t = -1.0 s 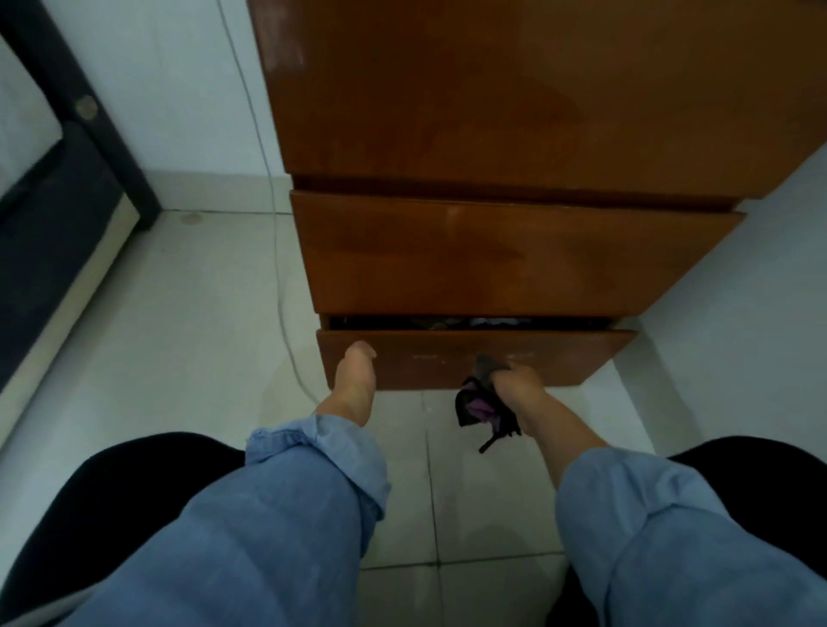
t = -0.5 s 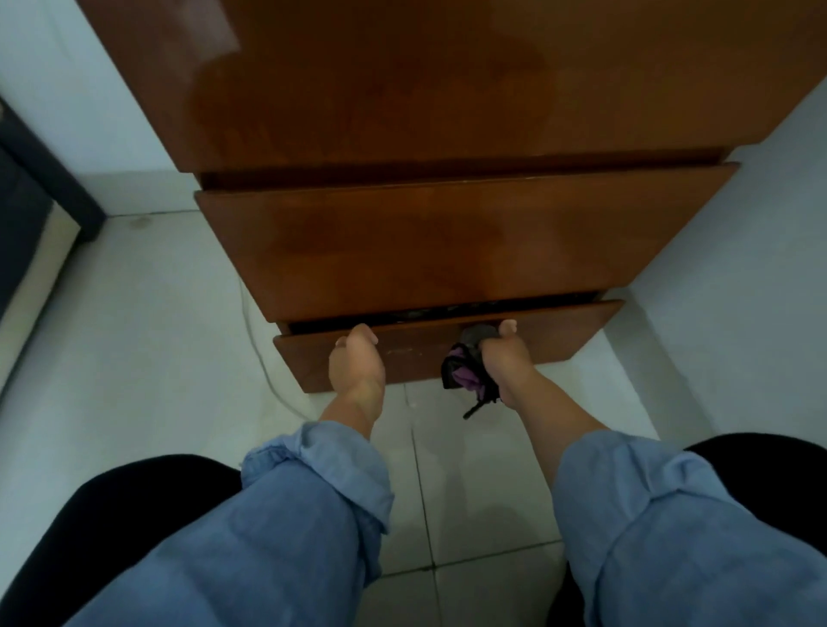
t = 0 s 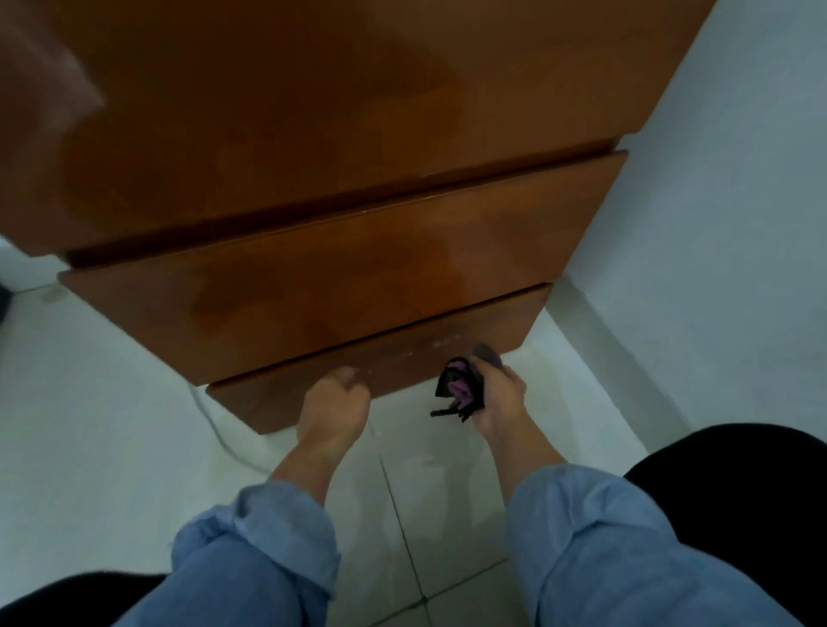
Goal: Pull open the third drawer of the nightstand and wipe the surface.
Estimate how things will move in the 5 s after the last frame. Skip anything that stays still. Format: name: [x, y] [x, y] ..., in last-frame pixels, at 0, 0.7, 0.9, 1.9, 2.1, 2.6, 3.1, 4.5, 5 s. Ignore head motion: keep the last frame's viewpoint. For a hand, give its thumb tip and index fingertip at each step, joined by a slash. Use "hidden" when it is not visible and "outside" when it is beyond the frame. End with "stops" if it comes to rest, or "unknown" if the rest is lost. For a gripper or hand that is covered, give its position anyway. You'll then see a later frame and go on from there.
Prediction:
gray and purple sponge cloth: [464, 381] [496, 333] [473, 351] [387, 371] [402, 337] [392, 383] [363, 361] [343, 365] [345, 384]
left hand: [355, 381]/[350, 363] [425, 397]/[440, 329] [425, 394]/[441, 325] [360, 412]/[376, 353] [323, 431]/[335, 361] [339, 438]/[334, 360] [268, 460]/[272, 379] [207, 412]/[210, 380] [198, 407]/[209, 380]
right hand: [467, 365]/[484, 364] [528, 325]/[550, 321] [508, 339]/[516, 345] [412, 371]/[423, 373] [422, 328]/[459, 327] [431, 367]/[434, 381] [391, 348]/[404, 346] [331, 386]/[304, 382] [354, 409]/[324, 413]

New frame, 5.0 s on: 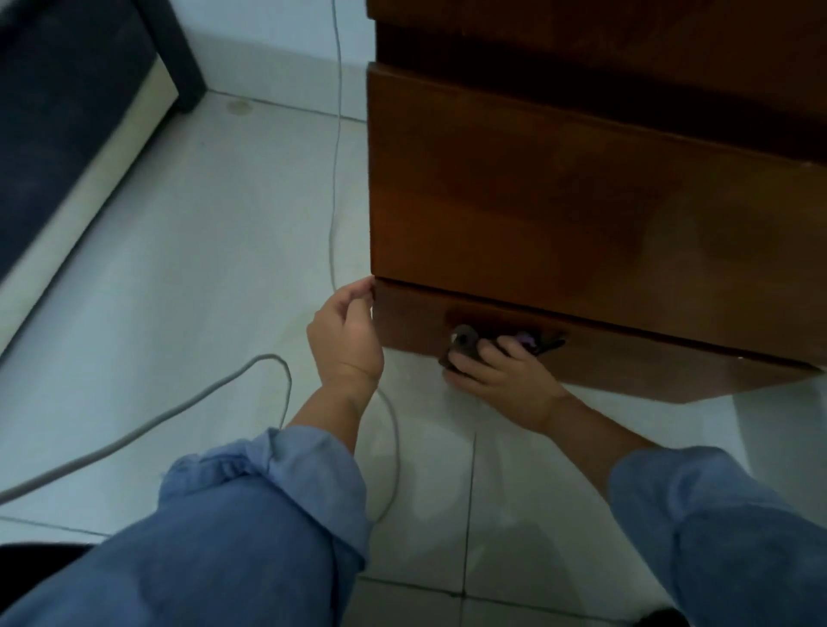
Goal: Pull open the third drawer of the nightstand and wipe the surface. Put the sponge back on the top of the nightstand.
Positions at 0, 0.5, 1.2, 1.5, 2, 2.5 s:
gray and purple sponge cloth: [488, 345] [416, 330] [458, 470] [567, 440] hidden hidden
left hand: [357, 297]/[378, 275] [343, 295]/[376, 281] [442, 441]/[438, 449] [543, 387]/[553, 396] unknown
right hand: [486, 376]/[451, 363] [404, 366]/[377, 350] [452, 486]/[462, 428] [595, 403]/[590, 375] unknown

